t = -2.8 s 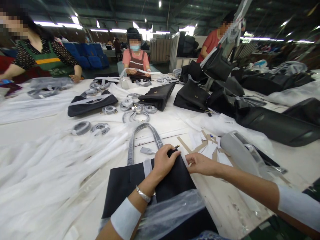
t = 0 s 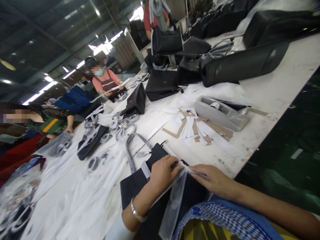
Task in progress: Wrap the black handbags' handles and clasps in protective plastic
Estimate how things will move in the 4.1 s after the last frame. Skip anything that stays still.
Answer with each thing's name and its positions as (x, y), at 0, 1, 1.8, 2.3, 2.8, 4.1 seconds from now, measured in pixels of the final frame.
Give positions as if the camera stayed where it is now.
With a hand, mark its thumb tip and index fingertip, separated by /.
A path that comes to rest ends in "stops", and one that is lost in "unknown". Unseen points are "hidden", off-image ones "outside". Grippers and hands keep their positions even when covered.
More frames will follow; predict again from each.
black handbag with wrapped handles: (160, 193) (165, 197) (159, 188) (157, 186) (155, 185) (151, 191)
long clear plastic strip: (175, 200) (153, 199) (149, 199) (147, 196) (144, 196) (142, 199)
left hand: (182, 167)/(179, 164) (174, 176)/(183, 166) (175, 177)/(185, 168) (175, 179)/(185, 170) (172, 179)/(182, 169) (177, 178)/(184, 170)
right hand: (191, 176)/(185, 174) (197, 179)/(198, 182) (198, 183)/(194, 183) (202, 179)/(197, 184) (201, 171)/(202, 172) (199, 179)/(194, 183)

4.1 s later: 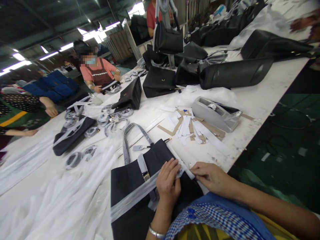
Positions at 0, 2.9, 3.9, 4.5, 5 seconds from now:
black handbag with wrapped handles: (150, 187) (121, 223) (144, 183) (140, 176) (141, 178)
white foam insert: hidden outside (85, 162) (98, 172) (100, 175)
left hand: (174, 175)/(182, 166) outside (103, 215)/(107, 206) (120, 201)/(116, 192) (120, 198)/(117, 191)
right hand: (196, 176)/(190, 180) outside (80, 176)/(85, 174) (94, 176)/(98, 174) (93, 172)/(107, 163)

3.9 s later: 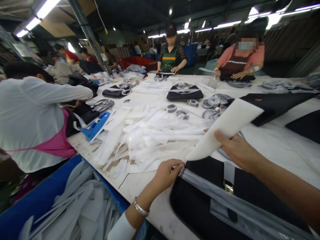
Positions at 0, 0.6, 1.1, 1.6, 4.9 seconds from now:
black handbag with wrapped handles: (235, 200) (228, 185) (225, 186) (222, 188) hidden
white foam insert: (225, 128) (198, 137) (194, 139) (192, 159) hidden
left hand: (182, 164)/(186, 163) (194, 173)/(196, 164) (193, 170)/(194, 163) (184, 173)/(189, 170) unknown
right hand: (212, 132)/(205, 132) (194, 136)/(193, 137) (197, 133)/(204, 138) (196, 158)/(194, 160) unknown

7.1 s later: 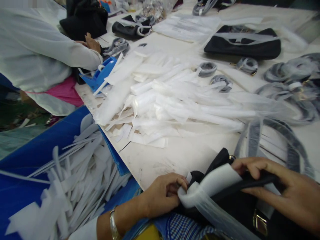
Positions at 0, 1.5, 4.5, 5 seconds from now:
black handbag with wrapped handles: (245, 213) outside outside outside
long clear plastic strip: (220, 217) outside stops
left hand: (176, 198)/(189, 193) (255, 224)/(255, 207) unknown
right hand: (240, 182)/(246, 174) outside (288, 201)/(314, 215) (309, 210)/(294, 194)

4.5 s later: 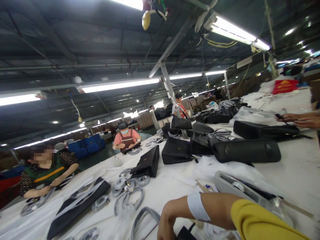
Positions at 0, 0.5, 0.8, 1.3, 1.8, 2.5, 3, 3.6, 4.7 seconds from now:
black handbag with wrapped handles: (182, 235) outside outside outside outside outside outside outside outside

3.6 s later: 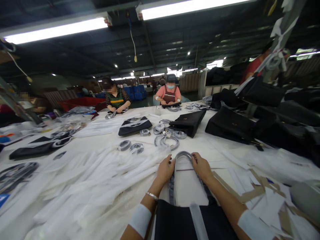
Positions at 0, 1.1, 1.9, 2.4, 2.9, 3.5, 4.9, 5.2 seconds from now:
black handbag with wrapped handles: (195, 220) (189, 179) (185, 161) (187, 161) (189, 170) (189, 207) (179, 180) (192, 183)
coiled strap wrapped in plastic: (137, 149) (137, 149) (137, 149) (137, 149) (137, 149) (137, 149) (135, 148) (152, 133)
left hand: (174, 160)/(172, 154) (184, 146)/(187, 154) unknown
right hand: (192, 157)/(189, 154) (195, 149)/(192, 149) (190, 157)/(186, 157) (192, 150)/(188, 149) (193, 150)/(186, 151) (182, 143)/(180, 143) (142, 149)/(141, 148) (154, 142)/(155, 139)

